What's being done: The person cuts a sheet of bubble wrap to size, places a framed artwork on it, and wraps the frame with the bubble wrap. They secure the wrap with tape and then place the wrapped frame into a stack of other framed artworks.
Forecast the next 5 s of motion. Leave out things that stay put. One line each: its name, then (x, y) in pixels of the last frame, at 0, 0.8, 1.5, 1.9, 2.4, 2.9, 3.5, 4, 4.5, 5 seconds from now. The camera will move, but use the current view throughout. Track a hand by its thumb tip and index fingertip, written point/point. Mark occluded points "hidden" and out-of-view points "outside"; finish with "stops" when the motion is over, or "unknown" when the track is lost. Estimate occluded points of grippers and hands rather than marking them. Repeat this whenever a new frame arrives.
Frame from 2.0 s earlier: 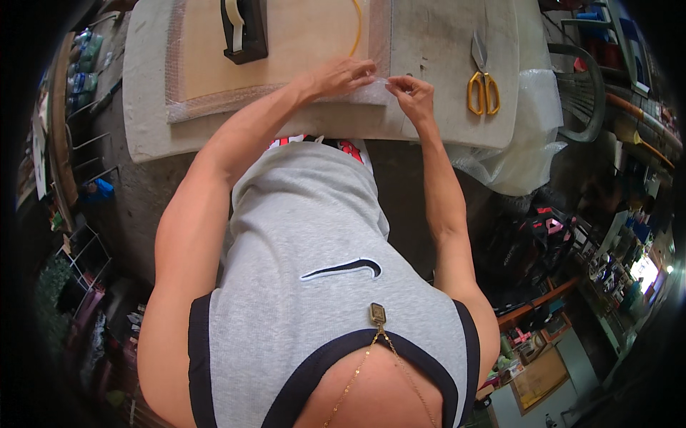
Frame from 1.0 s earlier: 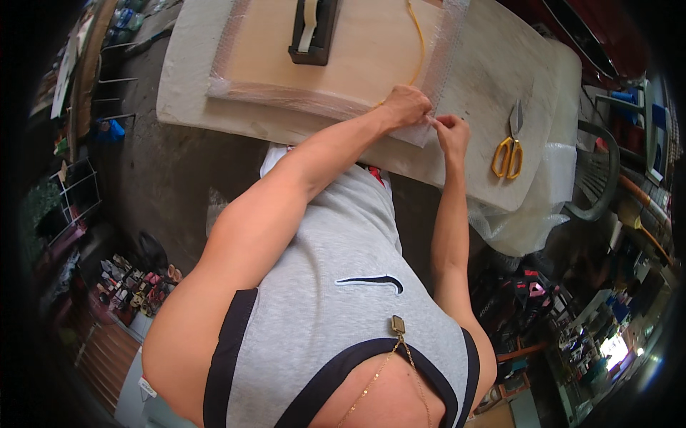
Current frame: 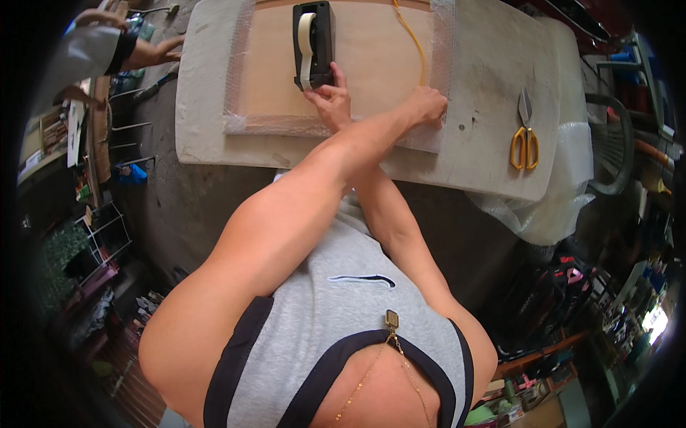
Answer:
wooden picture frame in bubble wrap: (343, 58) (343, 58) (343, 58) (343, 58) (347, 63) (343, 59) (328, 87) stops
black tape dispenser: (314, 46) (293, 79) stops
left hand: (437, 125)/(435, 116) (433, 123)/(430, 113) (434, 127)/(427, 117) (434, 125)/(428, 116) (287, 99)/(280, 97) (231, 105)/(230, 117) (218, 113)/(215, 119) (217, 110)/(214, 114) (217, 107)/(214, 112) (214, 111)/(213, 118)
right hand: (307, 92)/(311, 94) (436, 130)/(440, 130) (442, 129)/(448, 130) (443, 123)/(444, 123) (447, 124)/(449, 125) (457, 125)/(459, 129) (422, 174)/(420, 176) (413, 184)/(410, 183) (404, 186)/(396, 176) (417, 186)/(408, 177)

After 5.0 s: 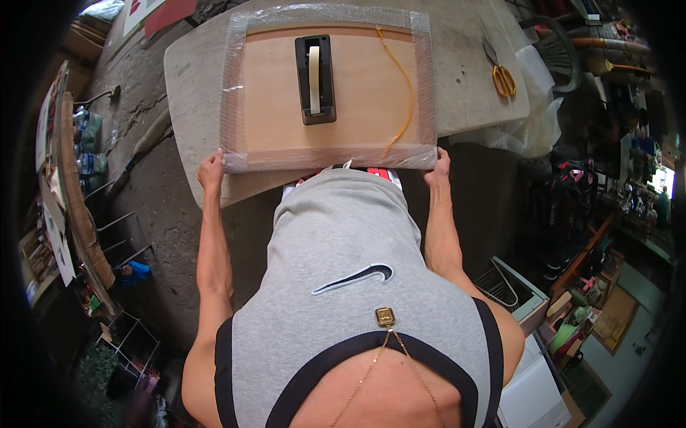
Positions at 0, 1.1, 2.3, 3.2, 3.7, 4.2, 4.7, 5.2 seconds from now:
wooden picture frame in bubble wrap: (329, 88) (330, 86) (330, 92) (334, 89) (348, 86) (344, 82) stops
black tape dispenser: (316, 79) (316, 79) (316, 79) (316, 79) (314, 72) (463, 59) (472, 75) (472, 75)
left hand: (220, 150)/(218, 160) (227, 152)/(226, 159) (221, 152)/(219, 159) (288, 138)/(246, 135) (333, 94)/(294, 100) (462, 90)/(440, 70) (365, 50)/(351, 37) (299, 19)/(297, 11)
right hand: (436, 146)/(425, 143) (328, 127)/(330, 126) (435, 152)/(434, 151) (411, 152)/(400, 153) (418, 152)/(412, 154) (427, 151)/(422, 151) (421, 178)/(419, 177) (346, 180)/(340, 182)

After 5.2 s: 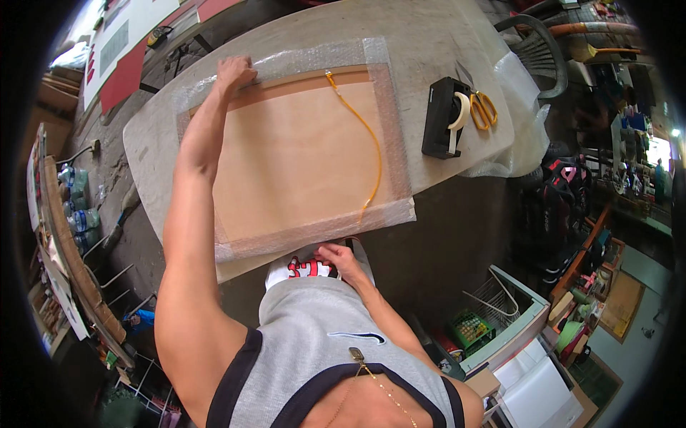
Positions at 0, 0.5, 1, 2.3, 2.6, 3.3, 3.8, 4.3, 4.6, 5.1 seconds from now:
wooden picture frame in bubble wrap: (297, 152) (290, 167) (192, 153) (277, 160) (280, 160) (286, 158) stops
left hand: (249, 73)/(246, 64) (239, 97)/(233, 100) (78, 181)/(75, 190) (246, 235)/(235, 238) (215, 253)/(204, 252) (357, 209)/(358, 186) (369, 201)/(382, 185) (378, 203)/(377, 197) (383, 198)/(374, 194) (372, 199)/(376, 190)
right hand: (321, 249)/(318, 248) (324, 237)/(322, 237) (283, 152)/(289, 161) (307, 200)/(308, 188) (334, 213)/(338, 203) (395, 192)/(398, 184) (378, 200)/(377, 198) (390, 211)/(406, 199) (390, 204)/(403, 189) (400, 205)/(399, 196)

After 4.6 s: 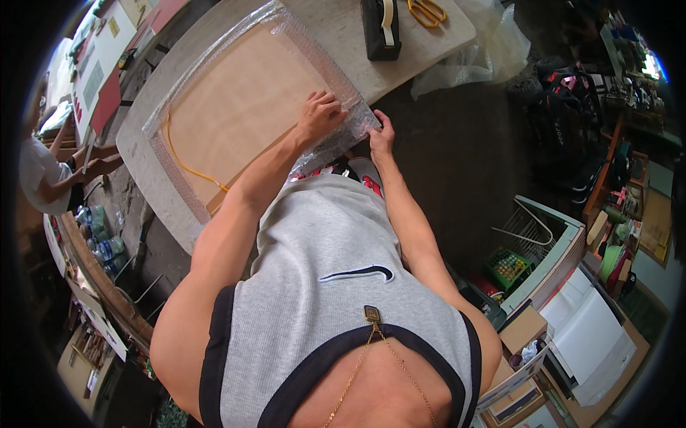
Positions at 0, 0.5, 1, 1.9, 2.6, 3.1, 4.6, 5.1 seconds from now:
left hand: (346, 114)/(335, 113) (337, 120)/(337, 109) (338, 101)/(337, 98) (343, 96)/(338, 95) (341, 91)/(334, 90) (340, 91)/(333, 90) (344, 91)/(334, 90) (339, 93)/(334, 88)
right hand: (364, 126)/(375, 109) (366, 118)/(363, 110) (357, 92)/(354, 88) (383, 62)/(389, 62) (396, 71)/(399, 68) (349, 91)/(351, 88) (342, 81)/(342, 82) (358, 71)/(360, 75)

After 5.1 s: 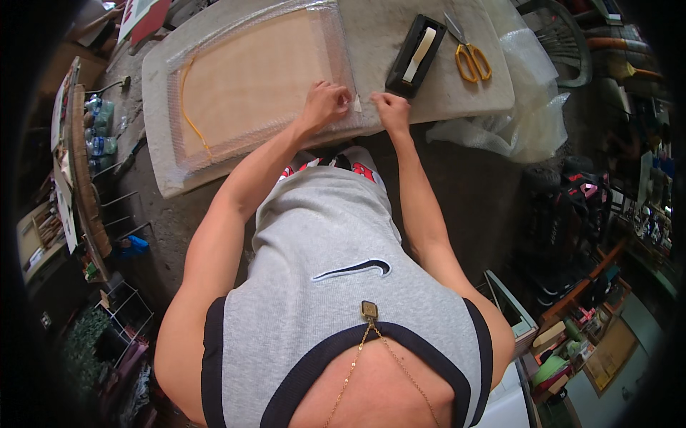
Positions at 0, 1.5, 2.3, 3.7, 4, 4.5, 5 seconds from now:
wooden picture frame in bubble wrap: (262, 82) (259, 88) (258, 89) (264, 102) (262, 105) (263, 105) (266, 99)
left hand: (347, 107)/(346, 100) (357, 100)/(360, 94) (323, 115)/(326, 100) (192, 169)/(191, 178) (187, 172)/(185, 180) (187, 174)/(184, 181) (186, 181)/(186, 182)
right hand: (375, 94)/(376, 98) (363, 121)/(364, 121) (364, 117)/(373, 118) (384, 120)/(381, 127) (378, 132)/(377, 138) (378, 140)/(375, 144) (382, 136)/(372, 133)

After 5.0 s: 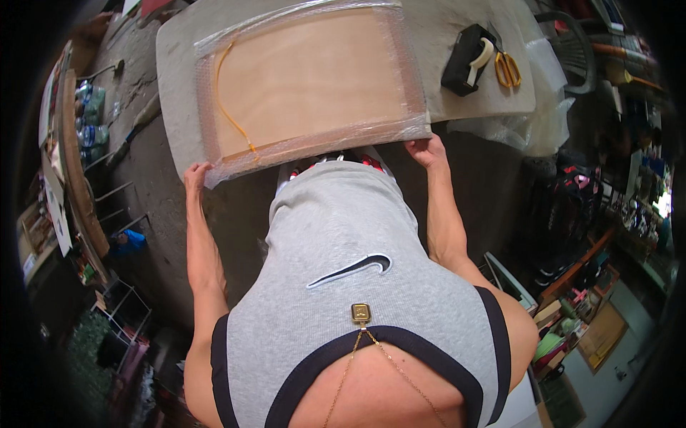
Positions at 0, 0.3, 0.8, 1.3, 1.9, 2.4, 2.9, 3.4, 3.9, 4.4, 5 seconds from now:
wooden picture frame in bubble wrap: (309, 81) (308, 81) (296, 87) (296, 87) (296, 87) (296, 87) (296, 87) (296, 87) (296, 87) (299, 82) (312, 81)
left hand: (208, 167)/(208, 168) (225, 181)/(222, 177) (232, 180)/(226, 178) (227, 185)/(225, 183) (250, 182)/(250, 176) (261, 174)/(266, 177) (251, 190)/(257, 196) (227, 144)/(233, 158) (231, 154)/(224, 158) (224, 153)/(225, 159) (220, 151)/(221, 160)
right hand: (423, 127)/(414, 124) (438, 124)/(432, 128) (418, 102)/(426, 94) (259, 167)/(239, 150) (256, 169)/(247, 167) (247, 170)/(247, 162) (253, 165)/(247, 162) (242, 156)/(239, 149) (237, 149)/(238, 144) (229, 136)/(234, 132) (430, 111)/(429, 120)

